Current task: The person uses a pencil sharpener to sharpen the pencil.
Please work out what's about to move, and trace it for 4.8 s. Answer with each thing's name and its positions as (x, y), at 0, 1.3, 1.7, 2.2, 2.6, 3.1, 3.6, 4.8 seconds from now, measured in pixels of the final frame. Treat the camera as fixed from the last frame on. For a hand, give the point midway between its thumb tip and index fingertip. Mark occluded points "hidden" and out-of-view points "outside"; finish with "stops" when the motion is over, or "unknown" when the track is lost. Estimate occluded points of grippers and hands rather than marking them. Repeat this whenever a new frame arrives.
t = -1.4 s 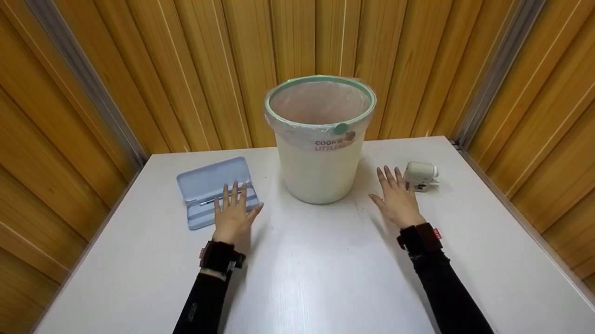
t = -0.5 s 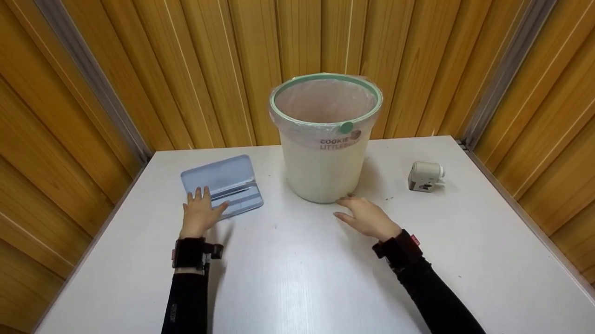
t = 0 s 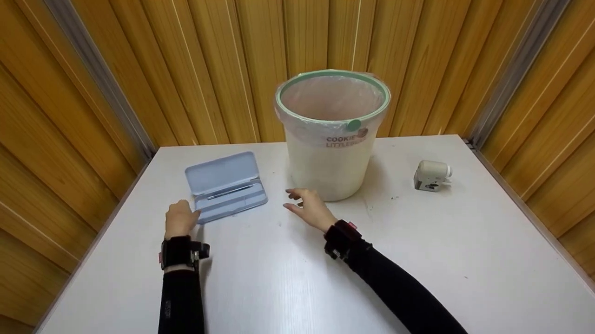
light blue pencil case: (226, 187) (231, 196) (233, 200) (240, 204) (251, 212) (267, 219) (287, 222) (302, 222)
left hand: (199, 216) (198, 222) (201, 226) (207, 233) (218, 240) (230, 241) (252, 244) (266, 240)
right hand: (290, 201) (273, 202) (277, 208) (285, 216) (296, 225) (313, 237) (332, 244) (349, 242)

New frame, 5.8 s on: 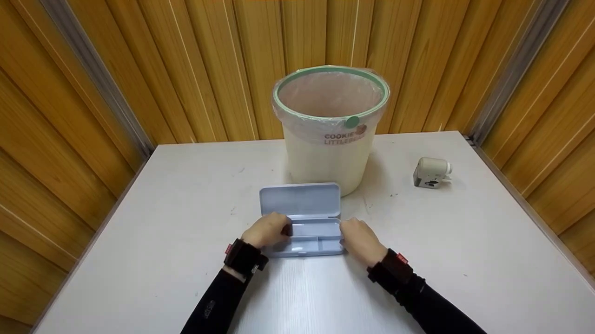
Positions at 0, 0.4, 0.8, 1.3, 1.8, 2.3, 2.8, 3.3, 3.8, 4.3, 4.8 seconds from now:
teal pencil: hidden (302, 233) (298, 228) (295, 225) (292, 222) (293, 222) (292, 222) (290, 222) (291, 221) (293, 220) (309, 216)
white hand-crank pencil sharpener: (430, 173) (430, 173) (430, 173) (430, 173) (429, 172) (429, 172) (428, 178) (418, 193) (405, 205) (386, 218) (379, 219)
left hand: (294, 242) (290, 239) (288, 235) (288, 231) (287, 229) (286, 231) (284, 230) (283, 230) (283, 231) (285, 229) (302, 224)
right hand: (349, 241) (349, 240) (351, 236) (400, 180) (430, 168) (431, 170) (432, 174) (421, 187) (408, 202) (388, 215) (380, 217)

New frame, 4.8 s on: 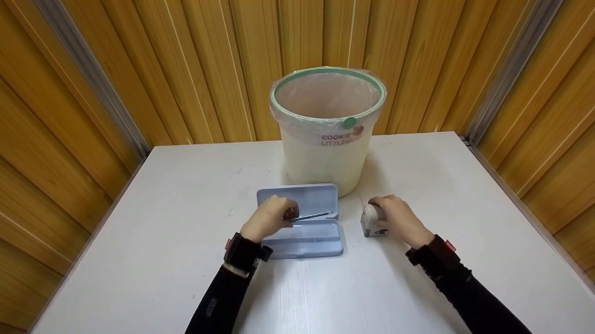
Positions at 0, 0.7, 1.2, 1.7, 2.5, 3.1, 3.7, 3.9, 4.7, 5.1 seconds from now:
teal pencil: (307, 217) (331, 222) (335, 218) (342, 217) (339, 218) stops
left hand: (299, 226) (325, 230) (332, 223) (345, 224) (370, 220) (380, 223) stops
right hand: (378, 217) (371, 221) (370, 221) (370, 221) (389, 219) (395, 233) (395, 239) (393, 241) (405, 229) (403, 214)

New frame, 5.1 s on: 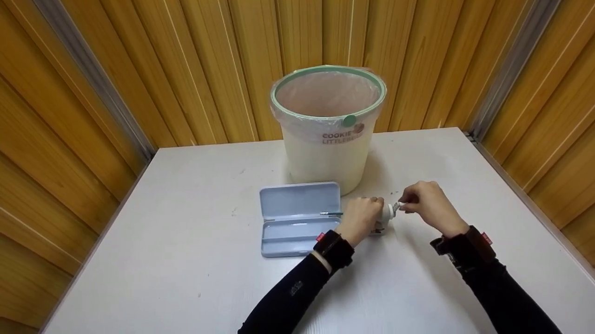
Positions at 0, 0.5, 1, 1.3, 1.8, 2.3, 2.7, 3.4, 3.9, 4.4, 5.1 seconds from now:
right hand: (405, 211) (400, 199) (395, 204) (396, 219) (396, 228) (400, 237) (408, 228) (406, 212) (405, 209) (404, 205) (402, 202)

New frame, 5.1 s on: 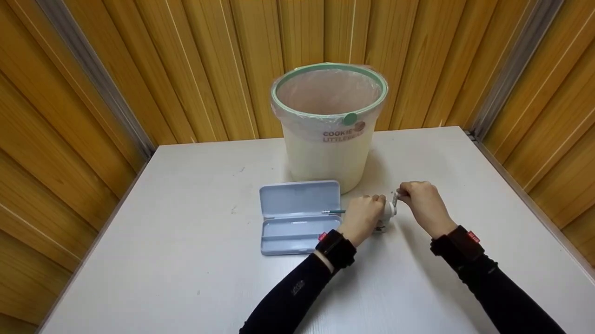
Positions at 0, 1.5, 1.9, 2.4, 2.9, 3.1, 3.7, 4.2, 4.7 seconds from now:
right hand: (403, 201) (396, 199) (394, 201) (394, 205) (396, 218) (398, 218) (401, 226) (399, 235) (402, 238)

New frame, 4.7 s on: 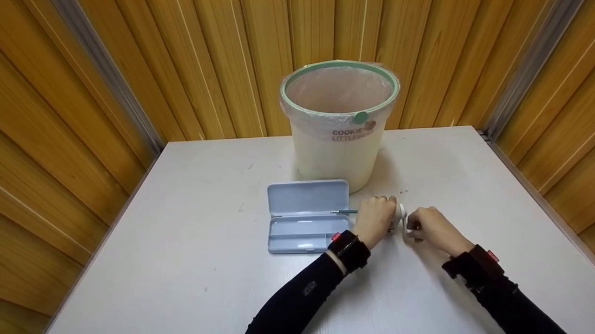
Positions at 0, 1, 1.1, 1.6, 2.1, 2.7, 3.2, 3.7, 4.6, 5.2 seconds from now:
right hand: (411, 239) (420, 225) (419, 224) (419, 215) (416, 208) (414, 202) (412, 199) (411, 197) (407, 199) (405, 205)

